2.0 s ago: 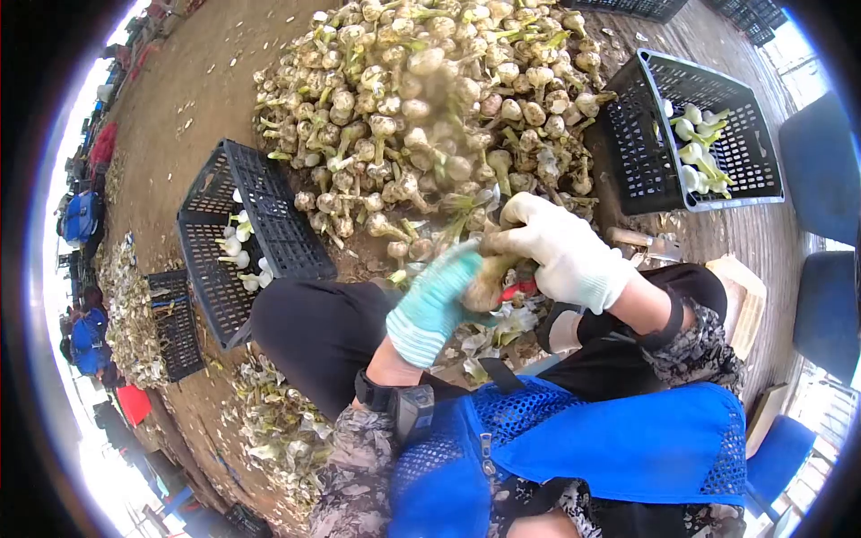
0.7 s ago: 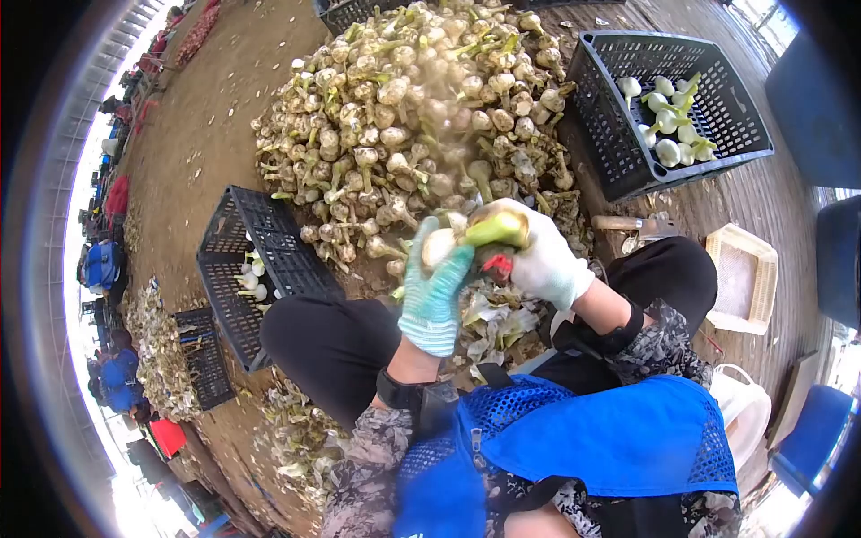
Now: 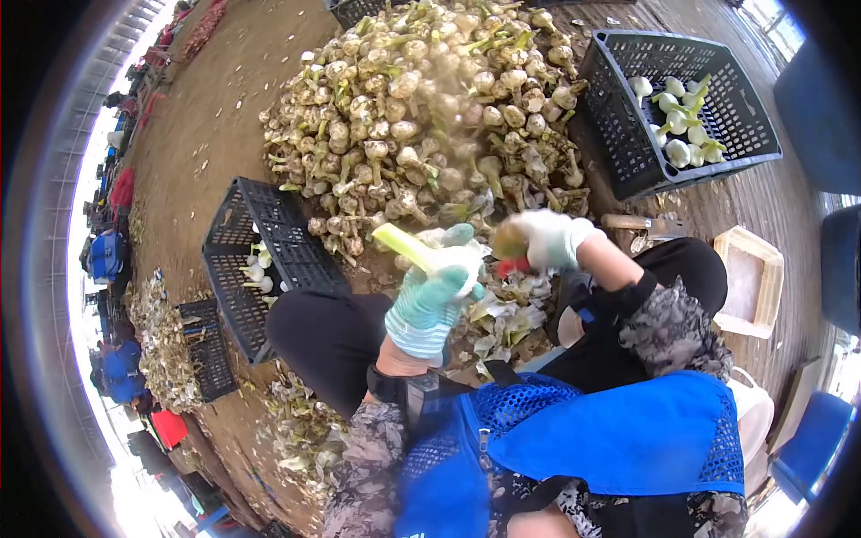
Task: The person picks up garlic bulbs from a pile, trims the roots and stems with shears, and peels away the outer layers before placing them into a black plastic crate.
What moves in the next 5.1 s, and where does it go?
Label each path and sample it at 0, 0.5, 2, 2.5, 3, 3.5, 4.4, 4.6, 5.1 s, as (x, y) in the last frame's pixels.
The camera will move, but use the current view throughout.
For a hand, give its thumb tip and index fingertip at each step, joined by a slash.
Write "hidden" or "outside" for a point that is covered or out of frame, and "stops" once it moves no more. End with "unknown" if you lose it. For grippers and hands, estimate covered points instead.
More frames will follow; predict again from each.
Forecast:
small red-handled cutting tool: (510, 266) (490, 228) (518, 221) (471, 167) (417, 272) (478, 255) (453, 269) (474, 269) (495, 208)
garlic bulb with thick green stem: (444, 262) (441, 260) (411, 271) (250, 267) hidden hidden hidden hidden hidden
garlic bulb with green stem: hidden hidden hidden hidden hidden (396, 267) (422, 252) (434, 251) (422, 268)
left hand: (462, 272)/(455, 230) (463, 274)/(447, 226) (366, 234)/(392, 245) (246, 272)/(264, 248) (298, 285)/(310, 272) (396, 280)/(393, 255) (376, 230)/(418, 234) (419, 241)/(433, 230) (443, 279)/(423, 237)
right hand: (519, 237)/(498, 229) (489, 232)/(485, 211) (469, 249)/(453, 221) (468, 187)/(460, 190) (420, 265)/(422, 249) (432, 269)/(430, 238) (454, 258)/(442, 247) (467, 259)/(453, 247) (483, 207)/(477, 214)

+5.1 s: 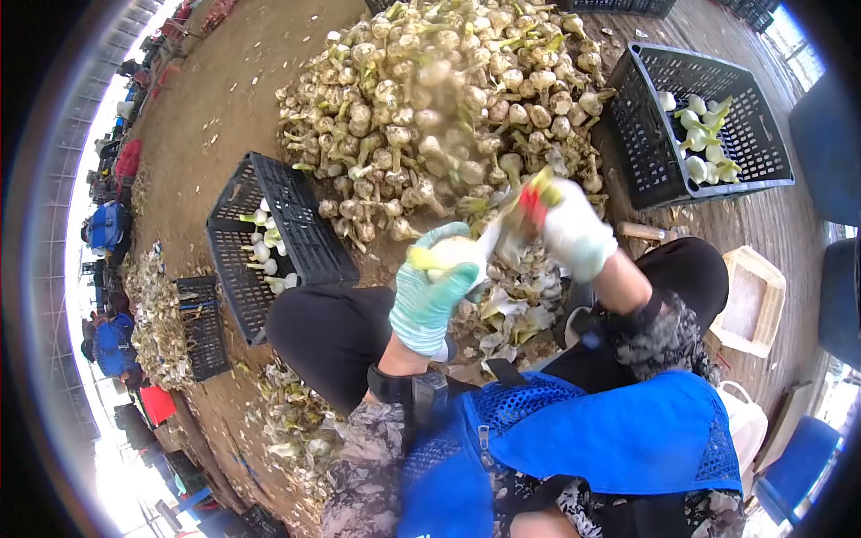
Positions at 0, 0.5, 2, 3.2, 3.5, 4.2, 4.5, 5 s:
small red-handled cutting tool: (531, 203) (521, 245) (545, 206) (428, 194) (457, 259) (525, 233) (517, 217) (500, 245)
garlic bulb with thin green stem: hidden hidden hidden (409, 230) (395, 253) (463, 241) (465, 247) (458, 231)
left hand: (477, 270)/(455, 226) (486, 283)/(457, 226) (440, 233)/(444, 212) (343, 268)/(359, 254) (390, 261)/(395, 236) (493, 265)/(444, 210) (484, 265)/(440, 212) (471, 232)/(438, 205)
right hand: (520, 201)/(512, 208) (483, 244)/(494, 231) (503, 205)/(499, 183) (413, 225)/(407, 225) (418, 264)/(409, 234) (483, 232)/(479, 236) (490, 243)/(477, 243) (487, 241)/(478, 221)

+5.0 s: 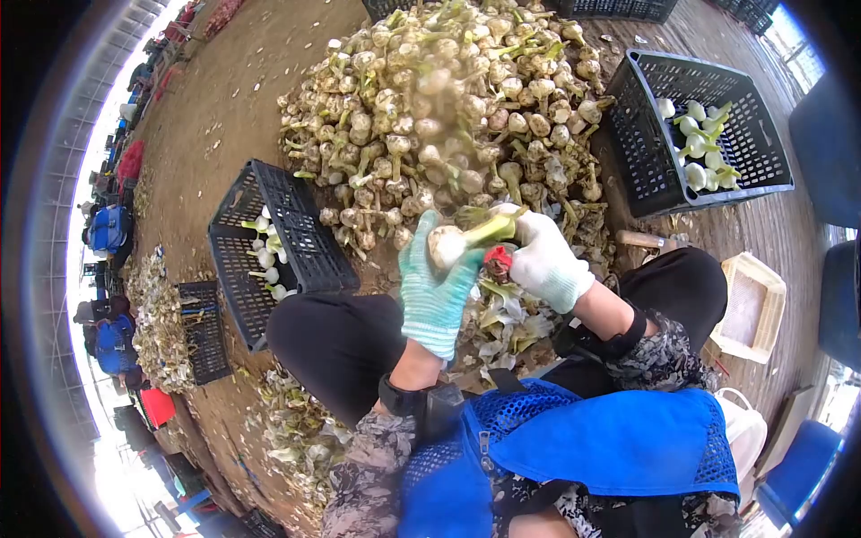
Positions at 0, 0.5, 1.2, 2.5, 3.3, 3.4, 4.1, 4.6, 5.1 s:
small red-handled cutting tool: (496, 257) (531, 250) (509, 252) (482, 223) (444, 287) (447, 263) (407, 204) (495, 187) (517, 169)
garlic bulb with thin green stem: (455, 243) (439, 262) (449, 260) (370, 268) (329, 261) (286, 256) hidden hidden hidden
garlic bulb with green stem: hidden hidden hidden hidden hidden hidden (362, 190) (422, 201) (444, 182)
left hand: (467, 245)/(435, 217) (454, 273)/(444, 223) (466, 275)/(443, 235) (358, 243)/(361, 212) (308, 240)/(328, 216) (265, 238)/(273, 223) (327, 199)/(348, 196) (434, 226)/(405, 173) (436, 189)/(426, 151)
right hand: (483, 253)/(474, 233) (511, 247)/(493, 245) (489, 239)/(491, 230) (475, 232)/(472, 228) (459, 273)/(455, 266) (456, 246)/(451, 233) (400, 190)/(389, 180) (440, 190)/(451, 189) (474, 185)/(467, 166)

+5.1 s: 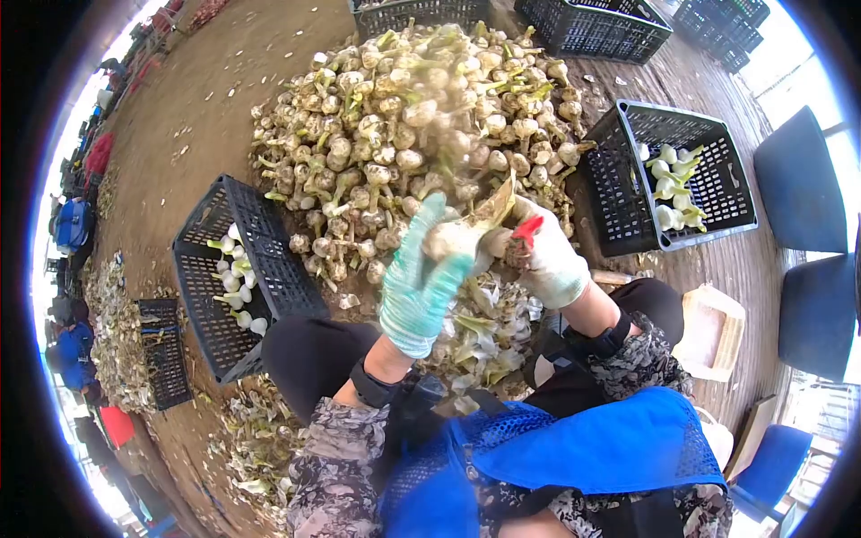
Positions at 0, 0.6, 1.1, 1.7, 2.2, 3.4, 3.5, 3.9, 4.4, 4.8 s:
small red-handled cutting tool: (527, 230) (534, 225) (511, 230) (460, 288) (530, 227) (393, 252) (397, 245) (410, 284) (495, 253) (505, 227)
garlic bulb with green stem: (457, 238) (455, 250) (425, 261) (430, 255) (415, 265) hidden hidden hidden hidden hidden
large garlic bulb with green stem: hidden hidden hidden hidden hidden hidden hidden (375, 274) (425, 251) (429, 243)
left hand: (454, 249)/(441, 204) (451, 253)/(461, 226) (426, 240)/(441, 227) (421, 226)/(426, 216) (389, 230)/(400, 207) (288, 252)/(283, 235) (290, 253)/(289, 236) (354, 257)/(368, 232) (445, 284)/(403, 211) (448, 272)/(404, 202)
right hand: (485, 242)/(478, 222) (494, 250)/(489, 229) (505, 229)/(491, 225) (449, 266)/(456, 231) (463, 258)/(458, 232) (401, 252)/(417, 245) (404, 250)/(415, 244) (412, 249)/(385, 228) (449, 243)/(449, 235) (450, 239)/(457, 246)

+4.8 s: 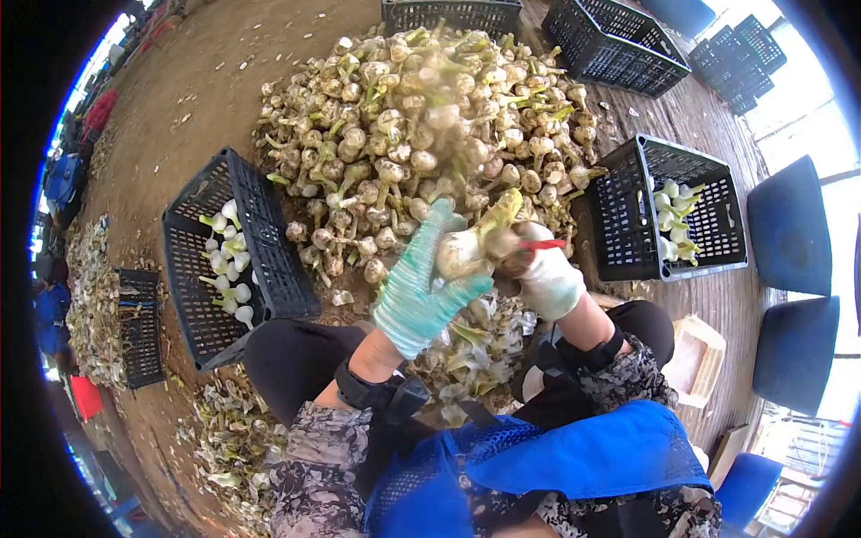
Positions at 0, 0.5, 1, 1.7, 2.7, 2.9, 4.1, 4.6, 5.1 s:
small red-handled cutting tool: (541, 245) (523, 228) (519, 247) (541, 242) (512, 272) (547, 245) (546, 263) (501, 260) (500, 250)
large garlic bulb with green stem: (465, 252) (467, 263) (455, 257) (459, 270) (472, 275) (470, 268) (450, 269) (454, 270) (428, 279)
left hand: (486, 283)/(446, 206) (490, 300)/(445, 212) (452, 243)/(448, 229) (484, 287)/(467, 236) (480, 294)/(478, 237) (476, 281)/(477, 228) (443, 252)/(456, 236) (442, 252)/(447, 233) (389, 227)/(408, 237)
right hand: (487, 250)/(489, 257) (491, 252)/(486, 241) (482, 252)/(474, 249) (514, 243)/(504, 251) (506, 268)/(510, 258) (504, 262)/(496, 257) (502, 265)/(491, 256) (494, 266)/(494, 259) (490, 265)/(485, 248)

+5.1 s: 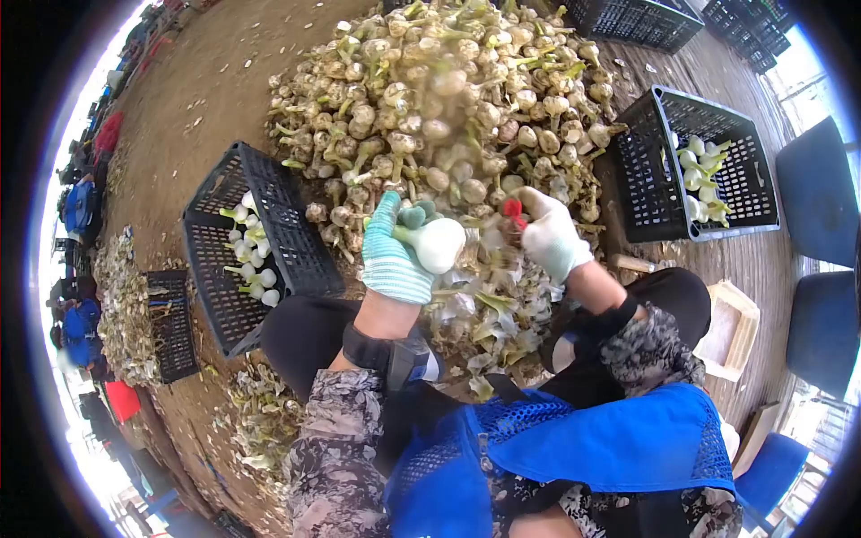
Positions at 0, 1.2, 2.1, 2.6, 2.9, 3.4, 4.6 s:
small red-handled cutting tool: (513, 210) (405, 247) (562, 188) (565, 209) (551, 201) (526, 240) (524, 254)
garlic bulb with yellow-green stem: hidden hidden (465, 221) (500, 214) (497, 221) (486, 214) (493, 238)
left hand: (392, 194)/(412, 202) (270, 242)/(279, 227) (469, 253)/(448, 195) (511, 249)/(488, 180) (513, 240)/(487, 178) (494, 223)/(482, 192) (512, 261)/(494, 209)
right hand: (502, 227)/(497, 209) (407, 244)/(414, 237) (511, 191)/(505, 194) (522, 205)/(525, 204) (519, 225)/(513, 205) (533, 215)/(516, 207) (527, 229)/(527, 217)

